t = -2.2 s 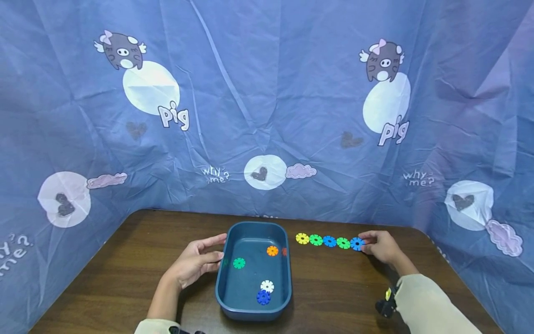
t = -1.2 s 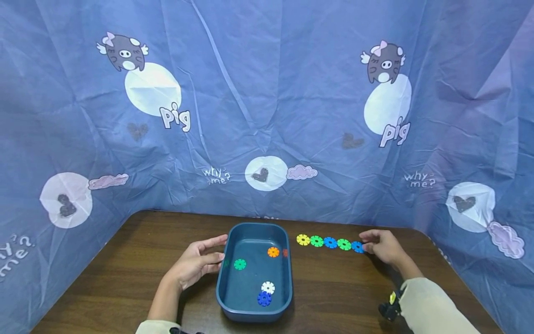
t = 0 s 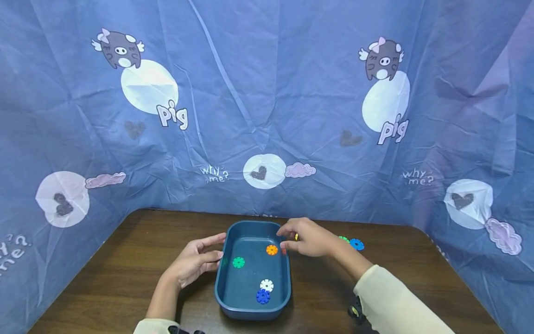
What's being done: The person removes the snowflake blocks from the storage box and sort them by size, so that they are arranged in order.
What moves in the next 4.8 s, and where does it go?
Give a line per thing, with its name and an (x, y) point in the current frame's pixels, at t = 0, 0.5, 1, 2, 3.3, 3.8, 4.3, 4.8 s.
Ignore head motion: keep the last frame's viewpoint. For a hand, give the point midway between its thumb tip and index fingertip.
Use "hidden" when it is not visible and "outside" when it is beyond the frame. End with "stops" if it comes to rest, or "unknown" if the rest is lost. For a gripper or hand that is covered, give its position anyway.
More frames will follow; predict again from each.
dark blue snowflake block: (263, 296) (263, 296) (263, 296) (262, 288) (264, 260) (301, 236) (336, 228) (360, 232)
right hand: (275, 237) (260, 253) (255, 272) (256, 283) (261, 251) (296, 229) (331, 221) (355, 226)

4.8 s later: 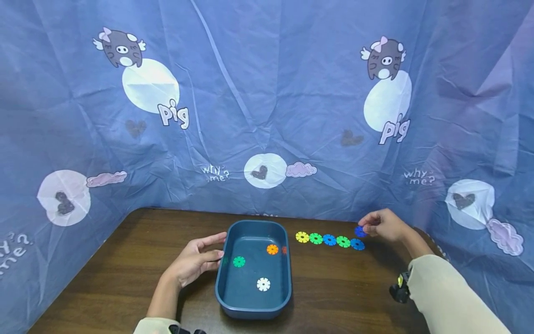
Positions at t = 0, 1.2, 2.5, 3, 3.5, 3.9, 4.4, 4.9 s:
dark blue snowflake block: (360, 232) (371, 245) stops
right hand: (355, 226) (367, 239) (325, 211) (291, 221) (264, 242) (253, 260) (256, 280) (257, 280)

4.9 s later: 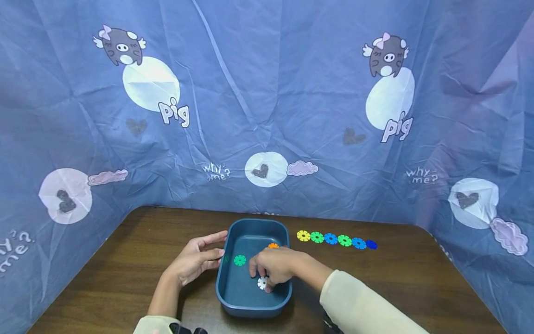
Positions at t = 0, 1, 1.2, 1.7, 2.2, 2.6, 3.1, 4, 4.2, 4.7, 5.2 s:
white snowflake block: (263, 283) (263, 266) (268, 256) (297, 238) (334, 229) (359, 233) (380, 244) stops
right hand: (257, 279) (259, 258) (265, 250) (293, 232) (328, 224) (353, 227) (376, 239) (381, 240) (380, 238) (346, 215) (294, 215)

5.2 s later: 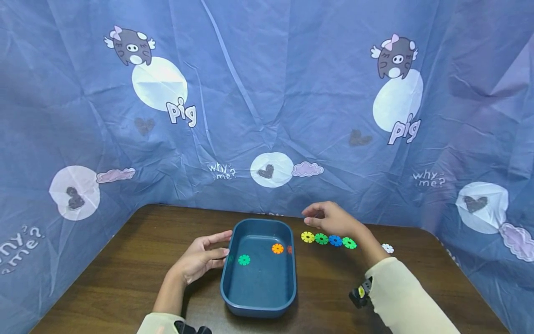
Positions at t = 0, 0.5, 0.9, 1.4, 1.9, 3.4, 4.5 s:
orange snowflake block: (278, 249) (278, 249) (278, 249) (262, 260) (260, 261) (270, 243) (339, 222)
right hand: (299, 216) (263, 227) (256, 236) (253, 250) (256, 257) (267, 236) (331, 216)

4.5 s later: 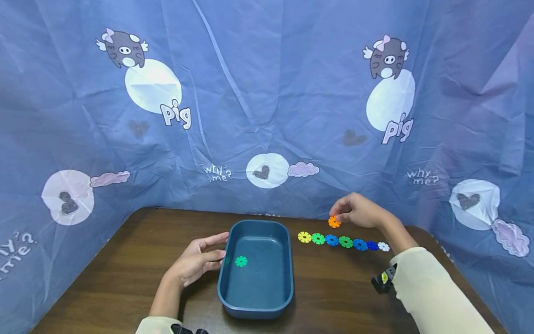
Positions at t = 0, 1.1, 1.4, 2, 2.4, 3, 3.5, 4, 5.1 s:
orange snowflake block: (335, 222) (389, 241) (397, 245) stops
right hand: (327, 216) (384, 236) (393, 240) (393, 242) (391, 239) (341, 216) (300, 217) (265, 233) (239, 257)

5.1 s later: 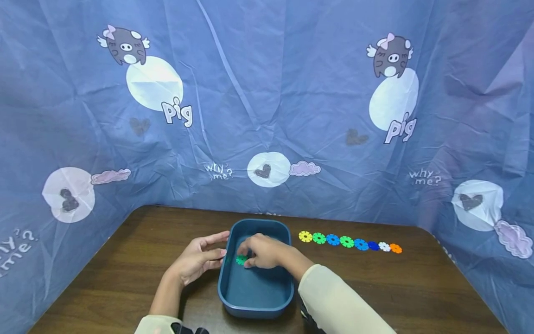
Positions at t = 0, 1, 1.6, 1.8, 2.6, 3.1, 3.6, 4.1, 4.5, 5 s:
teal green snowflake block: (241, 260) (248, 258) (269, 237) (286, 226) (354, 209) (387, 221) (405, 232) (409, 245) (407, 248) (408, 249)
right hand: (239, 256) (246, 251) (267, 230) (283, 220) (347, 204) (379, 216) (399, 227) (405, 239) (404, 242) (404, 243)

